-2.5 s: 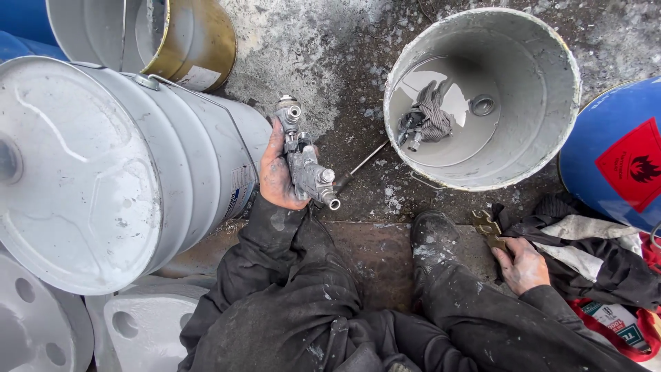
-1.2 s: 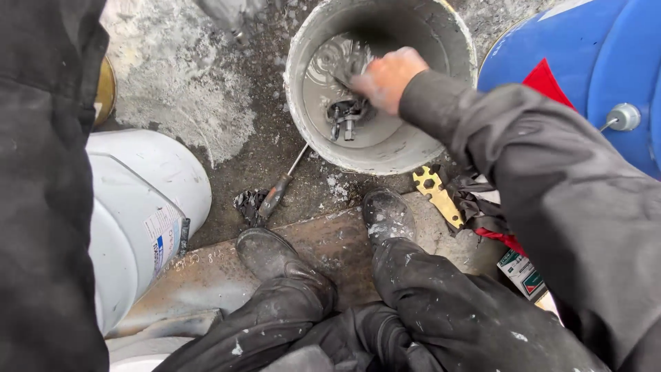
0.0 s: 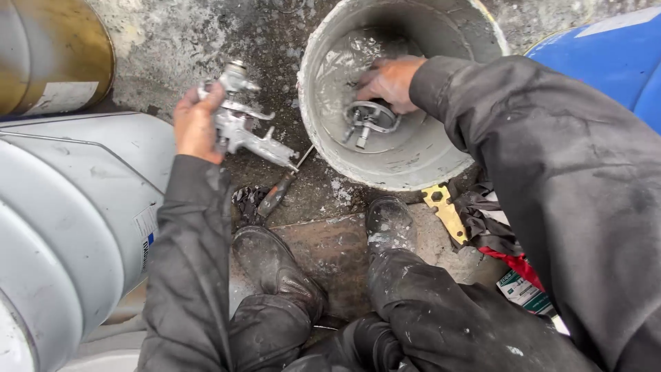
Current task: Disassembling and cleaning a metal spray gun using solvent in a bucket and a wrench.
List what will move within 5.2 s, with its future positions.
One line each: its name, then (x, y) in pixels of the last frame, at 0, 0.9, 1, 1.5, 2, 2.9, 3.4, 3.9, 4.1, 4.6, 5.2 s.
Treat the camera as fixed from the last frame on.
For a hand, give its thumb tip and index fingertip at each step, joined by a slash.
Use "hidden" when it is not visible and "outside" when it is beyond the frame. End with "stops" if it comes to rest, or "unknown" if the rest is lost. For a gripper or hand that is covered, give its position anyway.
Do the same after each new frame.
metal spray gun body: (238, 126) (309, 143) stops
metal cup lid with siphon tube: (371, 118) (353, 103) (362, 95) (385, 95) (380, 98) (304, 63) (388, 56) (374, 68) (384, 72) (365, 77) (369, 96)
gray ribbed rag: (374, 85) (369, 91) (375, 81) (402, 92) (388, 101) (401, 78) (411, 58) (409, 85) (403, 95) (407, 92) (371, 58)
left hand: (217, 88)/(212, 81) (213, 65)/(197, 45) (223, 43)/(216, 22) (377, 144)/(379, 36) (342, 111)/(362, 75) (294, 102)/(273, 46) (357, 86)/(363, 80) (349, 99)/(354, 99) (364, 105)/(371, 112) (350, 113)/(345, 77) (350, 119)/(350, 91)
right hand: (398, 105)/(351, 102) (377, 113)/(374, 90) (377, 105)/(386, 91) (407, 107)/(410, 83) (390, 109)/(392, 89) (371, 132)/(364, 128) (437, 89)/(426, 64) (418, 97)/(417, 85) (426, 104)/(418, 89) (439, 124)/(428, 99) (392, 87)/(398, 75)

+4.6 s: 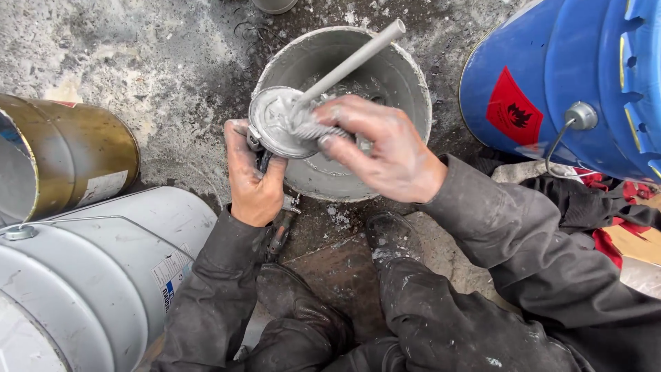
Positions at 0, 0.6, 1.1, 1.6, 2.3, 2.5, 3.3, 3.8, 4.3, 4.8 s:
metal cup lid with siphon tube: (283, 122) (296, 134) (302, 139) (284, 133) (284, 122) (276, 117) (305, 121) (315, 101) (315, 99) (302, 112)
gray ribbed rag: (315, 124) (294, 107) (337, 105) (310, 124) (318, 129) (315, 111) (342, 133) (361, 119) (360, 115) (352, 124)
left hand: (281, 150)/(266, 126) (288, 155)/(279, 135) (288, 153)/(288, 142) (280, 144)/(272, 149) (278, 138)/(274, 141) (281, 134)/(267, 145) (313, 150)/(290, 133) (307, 152)/(297, 120) (298, 144)/(285, 106) (292, 151)/(258, 106)
right hand: (332, 141)/(316, 125) (306, 123)/(305, 114) (327, 101)/(316, 81) (313, 141)/(300, 120) (323, 141)/(314, 140) (332, 133)/(323, 131) (328, 131)/(323, 113) (346, 116)/(343, 100) (340, 117)/(342, 99) (326, 126)/(332, 110)

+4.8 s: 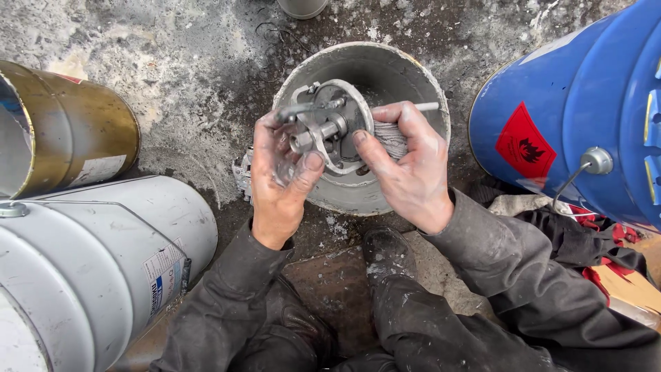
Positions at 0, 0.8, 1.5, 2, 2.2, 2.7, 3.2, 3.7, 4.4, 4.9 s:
metal cup lid with siphon tube: (339, 120) (299, 127) (319, 121) (312, 117) (300, 120) (287, 144) (278, 115) (305, 124) (312, 122) (318, 121)
gray ribbed rag: (388, 138) (352, 154) (367, 160) (385, 156) (377, 153) (368, 170) (404, 150) (371, 159) (361, 158) (345, 132)
left hand: (324, 159)/(293, 108) (285, 146)/(284, 110) (306, 135)/(291, 112) (303, 126)/(293, 112) (273, 127)/(272, 122) (247, 141)/(269, 123) (256, 124)/(250, 104) (310, 162)/(297, 114) (323, 153)/(316, 118) (336, 160)/(327, 128)
right hand: (360, 137)/(370, 122) (345, 182)/(349, 153) (352, 155)/(341, 146) (365, 135)/(363, 125) (365, 144)/(366, 134) (350, 162)/(348, 159) (407, 142)/(406, 119) (364, 165)/(367, 150) (363, 168)/(352, 144) (360, 146)/(346, 133)

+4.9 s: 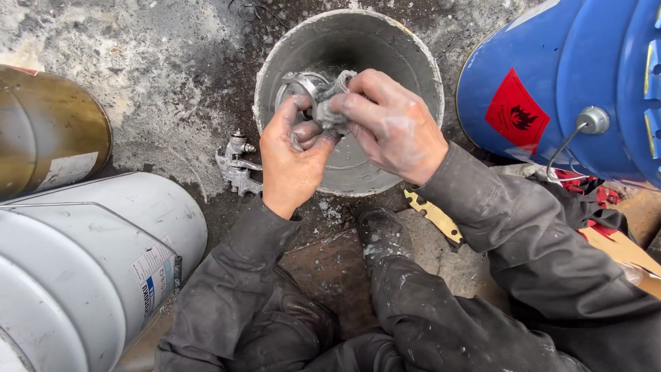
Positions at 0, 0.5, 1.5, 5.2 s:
metal cup lid with siphon tube: (305, 98) (321, 114) (328, 126) hidden
gray ribbed rag: (335, 105) (374, 142) hidden hidden
left hand: (328, 138)/(316, 104) (323, 141)/(317, 102) (311, 129)/(314, 125) outside
right hand: (352, 120)/(336, 106) (395, 155)/(381, 120) (501, 245)/(501, 231) unknown

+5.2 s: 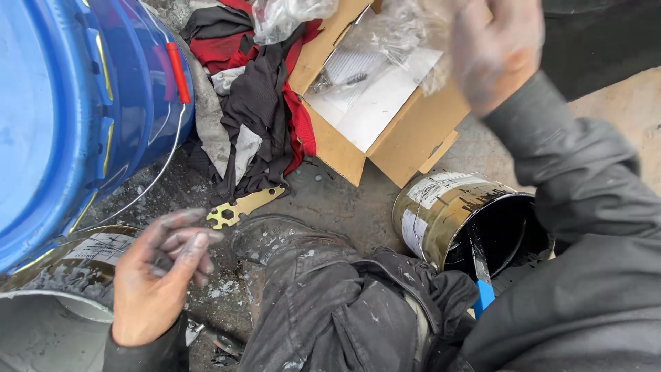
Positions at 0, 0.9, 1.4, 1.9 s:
small plastic packet with brush: (346, 80) (397, 140) (416, 167) (398, 151)
left hand: (201, 242)/(198, 212) (289, 216)/(288, 193) (354, 162)/(375, 162) (327, 130)/(338, 116)

